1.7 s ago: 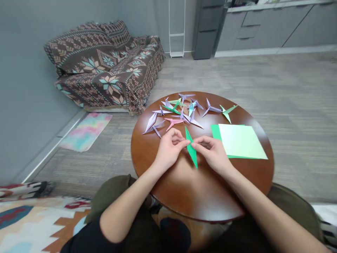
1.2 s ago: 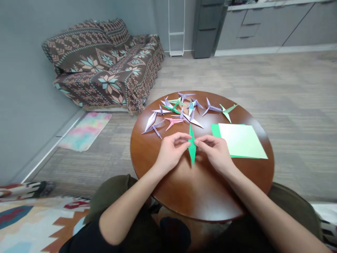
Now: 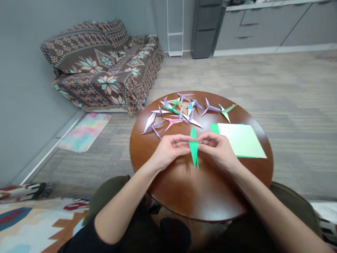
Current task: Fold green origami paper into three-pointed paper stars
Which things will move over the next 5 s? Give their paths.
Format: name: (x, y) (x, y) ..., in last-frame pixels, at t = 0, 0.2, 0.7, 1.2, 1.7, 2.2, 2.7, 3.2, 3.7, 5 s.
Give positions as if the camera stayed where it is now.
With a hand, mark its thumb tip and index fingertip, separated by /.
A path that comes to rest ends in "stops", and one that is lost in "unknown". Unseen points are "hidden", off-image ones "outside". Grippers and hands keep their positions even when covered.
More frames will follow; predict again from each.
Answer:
left hand: (195, 152)/(195, 140) (196, 151)/(194, 142) (197, 149)/(193, 142) (196, 148)/(193, 140) (198, 145)/(191, 146) (198, 145)/(190, 143) (199, 145)/(188, 140) (194, 142)/(191, 136) (200, 150)/(186, 138) (198, 151)/(191, 142)
right hand: (194, 145)/(197, 142) (195, 148)/(197, 145) (194, 143)/(197, 145) (196, 145)/(196, 144) (194, 144)/(197, 146) (192, 145)/(198, 147) (192, 149)/(198, 147) (197, 141)/(193, 140) (194, 145)/(197, 142) (202, 148)/(199, 147)

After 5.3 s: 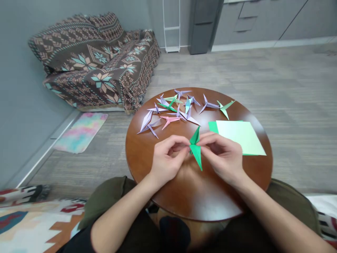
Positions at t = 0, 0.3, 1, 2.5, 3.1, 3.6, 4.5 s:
bright green origami figure: (195, 146) (195, 147) (194, 148) (190, 144) (191, 146) (190, 138) (189, 136)
left hand: (192, 147)/(190, 146) (190, 151)/(193, 150) (193, 152)/(192, 153) (196, 147)/(185, 142) (192, 147)/(190, 143) (196, 145)/(189, 146) (194, 146)/(186, 139)
right hand: (198, 147)/(197, 148) (200, 148)/(197, 153) (198, 150)/(196, 153) (189, 148)/(199, 137) (200, 144)/(193, 146) (193, 146)/(195, 149) (189, 143)/(192, 147)

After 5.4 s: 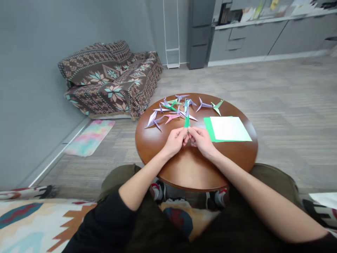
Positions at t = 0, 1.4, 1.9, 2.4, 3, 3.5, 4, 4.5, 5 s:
bright green origami figure: (187, 122) (190, 129) (185, 142) (182, 146) (183, 148) (180, 148) (179, 150) (179, 145) (176, 143)
left hand: (190, 127)/(188, 138) (187, 132)/(189, 140) (187, 136)/(184, 133) (188, 136)/(186, 139) (189, 137)/(186, 144) (190, 136)/(186, 142) (191, 140)/(187, 141) (188, 134)/(185, 135) (182, 132)/(178, 131)
right hand: (188, 126)/(191, 139) (186, 132)/(192, 138) (184, 139)/(194, 146) (187, 132)/(191, 134) (187, 135)/(189, 133) (191, 141)/(190, 135) (191, 139)/(191, 140) (188, 135)/(186, 136) (185, 139)/(176, 133)

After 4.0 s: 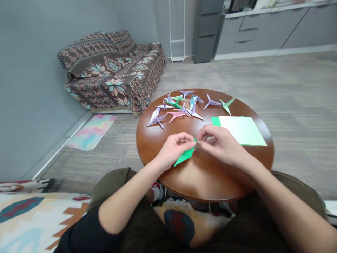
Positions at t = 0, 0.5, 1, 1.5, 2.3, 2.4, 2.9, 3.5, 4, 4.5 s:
bright green origami figure: (186, 154) (186, 149) (182, 147) (186, 149) (190, 151) (190, 151) (188, 151) (190, 147) stops
left hand: (201, 144)/(195, 144) (198, 137)/(193, 137) (191, 135)/(186, 133) (193, 133)/(190, 136) (192, 135)/(188, 139) (195, 138)/(190, 138) (192, 139)/(188, 139) (193, 134)/(187, 137) (187, 133)/(184, 133) (192, 135)/(184, 138)
right hand: (200, 142)/(199, 143) (196, 137)/(194, 139) (193, 142)/(184, 135) (189, 140)/(191, 137) (186, 144)/(191, 144) (186, 145)/(192, 144) (188, 143)/(188, 145) (186, 141)/(190, 143) (187, 141)/(189, 142) (189, 138)/(192, 138)

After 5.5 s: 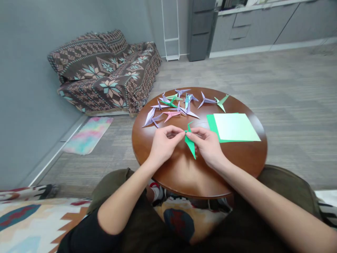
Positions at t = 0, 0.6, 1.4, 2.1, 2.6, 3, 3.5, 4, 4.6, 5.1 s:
bright green origami figure: (190, 143) (190, 144) (186, 138) (184, 142) (182, 144) (179, 150) (182, 145) (185, 142) (188, 134) (193, 129)
left hand: (187, 134)/(186, 135) (185, 132)/(186, 134) (184, 131)/(182, 133) (187, 134)/(179, 132) (184, 131)/(179, 130) (176, 124)/(175, 128) (186, 134)/(181, 136) (189, 138)/(184, 139) (195, 142)/(189, 146) (196, 146)/(188, 154)
right hand: (185, 133)/(188, 135) (185, 133)/(187, 135) (185, 133)/(191, 133) (182, 137)/(187, 137) (180, 141)/(186, 139) (175, 147)/(182, 146) (178, 144)/(185, 141) (184, 139)/(189, 139) (190, 132)/(193, 134) (196, 126)/(198, 128)

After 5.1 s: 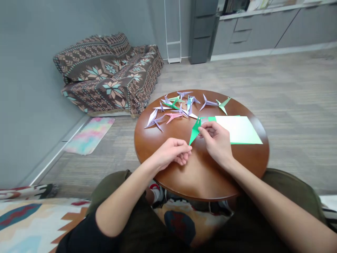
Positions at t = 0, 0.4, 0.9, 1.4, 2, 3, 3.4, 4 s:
bright green origami figure: (195, 131) (188, 137) (189, 140) (186, 133) (186, 134) (188, 129) (188, 131) (181, 131)
left hand: (198, 148)/(190, 155) (192, 143)/(185, 130) (188, 141)/(189, 135) (190, 141)/(186, 139) (191, 144)/(184, 142) (187, 130)/(184, 129) (188, 135)/(186, 130) (183, 129)/(183, 129)
right hand: (198, 128)/(201, 130) (190, 137)/(191, 135) (188, 137)/(191, 138) (187, 140)/(189, 139) (187, 141)/(189, 142) (188, 129)/(191, 131) (187, 132)/(189, 136) (193, 128)/(189, 127)

